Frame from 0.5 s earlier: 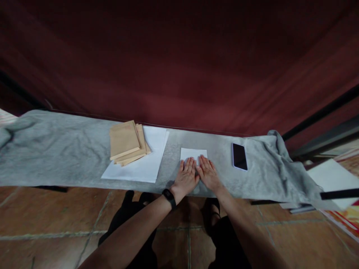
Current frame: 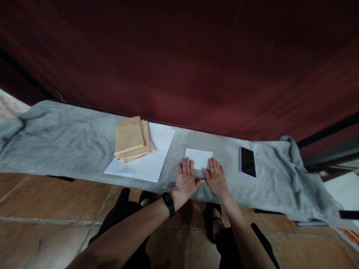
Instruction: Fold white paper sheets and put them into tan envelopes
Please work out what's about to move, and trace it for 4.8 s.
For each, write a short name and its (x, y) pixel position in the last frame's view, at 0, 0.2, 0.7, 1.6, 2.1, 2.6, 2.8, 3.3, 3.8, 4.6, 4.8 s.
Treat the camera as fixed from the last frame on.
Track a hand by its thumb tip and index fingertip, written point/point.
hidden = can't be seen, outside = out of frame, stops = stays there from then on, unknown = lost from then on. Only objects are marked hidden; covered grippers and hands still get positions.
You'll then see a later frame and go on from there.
left hand: (203, 179)/(192, 162) (198, 173)/(190, 160) (198, 162)/(196, 151) (197, 162)/(191, 150) (197, 166)/(196, 153) (206, 182)/(205, 166) (204, 182)/(205, 166) (204, 182)/(201, 163) (201, 178)/(195, 159) (199, 163)/(198, 153) (197, 162)/(199, 152)
right hand: (206, 171)/(210, 161) (206, 170)/(210, 160) (208, 168)/(209, 159) (203, 163)/(207, 154) (205, 164)/(210, 154) (203, 163)/(201, 154) (199, 165)/(199, 154) (202, 167)/(203, 155) (204, 169)/(207, 156) (205, 162)/(207, 153) (200, 162)/(200, 153)

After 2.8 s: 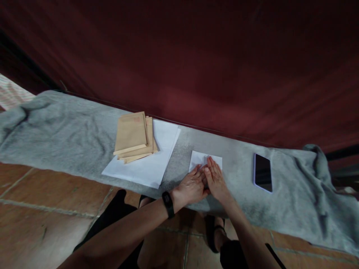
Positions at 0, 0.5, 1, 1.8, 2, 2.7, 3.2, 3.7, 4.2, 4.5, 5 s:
left hand: (211, 192)/(212, 173) (211, 192)/(208, 170) (208, 187)/(201, 165) (206, 170)/(205, 157) (204, 168)/(207, 156) (200, 164)/(194, 150) (202, 173)/(206, 159) (206, 173)/(203, 159) stops
right hand: (207, 172)/(207, 159) (209, 174)/(211, 160) (211, 176)/(216, 162) (214, 169)/(215, 158) (207, 168)/(208, 157) (215, 168)/(220, 158) (205, 173)/(207, 161) (210, 171)/(214, 158) (213, 171)/(220, 158) (221, 170)/(225, 160) (208, 174)/(210, 161)

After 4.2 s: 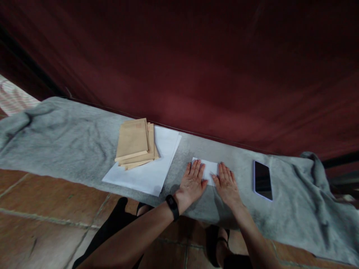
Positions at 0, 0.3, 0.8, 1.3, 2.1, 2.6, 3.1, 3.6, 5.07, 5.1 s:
left hand: (207, 181)/(203, 166) (208, 181)/(204, 166) (206, 180)/(204, 166) (205, 181)/(198, 164) (204, 179)/(208, 167) (202, 173)/(200, 160) (198, 170)/(193, 156) (204, 178)/(207, 165) (208, 177)/(203, 162) (208, 177)/(203, 162)
right hand: (214, 178)/(220, 165) (221, 177)/(226, 166) (209, 181)/(210, 167) (212, 180)/(217, 166) (207, 178)/(207, 165) (211, 175)/(213, 164) (217, 175)/(222, 165) (207, 177)/(208, 165) (216, 176)/(221, 165) (216, 176)/(221, 165)

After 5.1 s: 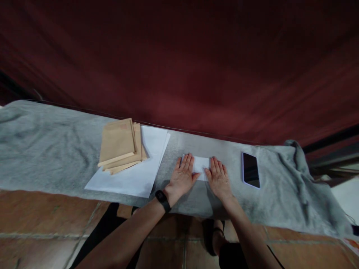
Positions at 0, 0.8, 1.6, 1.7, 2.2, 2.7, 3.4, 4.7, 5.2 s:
left hand: (199, 173)/(193, 159) (195, 176)/(194, 162) (200, 187)/(202, 171) (200, 186)/(202, 172) (200, 185)/(203, 171) (199, 184)/(201, 170) (196, 173)/(198, 161) (191, 178)/(195, 169) (191, 167)/(195, 165)
right hand: (207, 171)/(211, 160) (212, 170)/(214, 159) (204, 174)/(206, 162) (205, 173)/(208, 162) (209, 172)/(211, 161) (212, 171)/(214, 161) (200, 172)/(199, 161) (209, 170)/(210, 160) (214, 172)/(208, 165)

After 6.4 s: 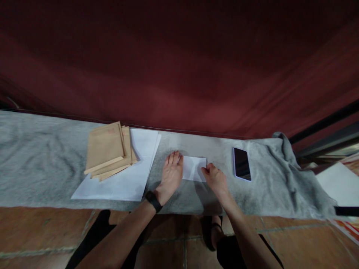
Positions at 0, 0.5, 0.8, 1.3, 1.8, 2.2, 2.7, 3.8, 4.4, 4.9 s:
left hand: (181, 166)/(183, 158) (188, 174)/(191, 161) (185, 172)/(186, 160) (186, 172)/(177, 158) (192, 186)/(192, 170) (193, 188)/(194, 172) (188, 186)/(193, 171) (188, 186)/(187, 170) (185, 179)/(185, 165) (187, 173)/(186, 160)
right hand: (204, 169)/(207, 171) (188, 173)/(188, 161) (190, 173)/(192, 162) (194, 173)/(199, 161) (197, 173)/(201, 161) (199, 173)/(202, 162) (190, 181)/(191, 168) (194, 178)/(198, 165) (191, 176)/(192, 166) (194, 174)/(196, 162)

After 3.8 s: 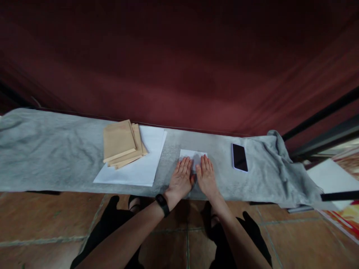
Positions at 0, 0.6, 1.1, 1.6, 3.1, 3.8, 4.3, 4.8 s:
left hand: (192, 175)/(191, 162) (190, 170)/(190, 158) (191, 164)/(190, 154) (188, 162)/(183, 152) (194, 161)/(193, 152) (196, 169)/(195, 157) unknown
right hand: (197, 168)/(201, 157) (195, 167)/(195, 158) (197, 165)/(199, 156) (201, 166)/(206, 157) (198, 162)/(197, 154) (198, 163)/(199, 155) (204, 164)/(208, 155) (197, 167)/(197, 157)

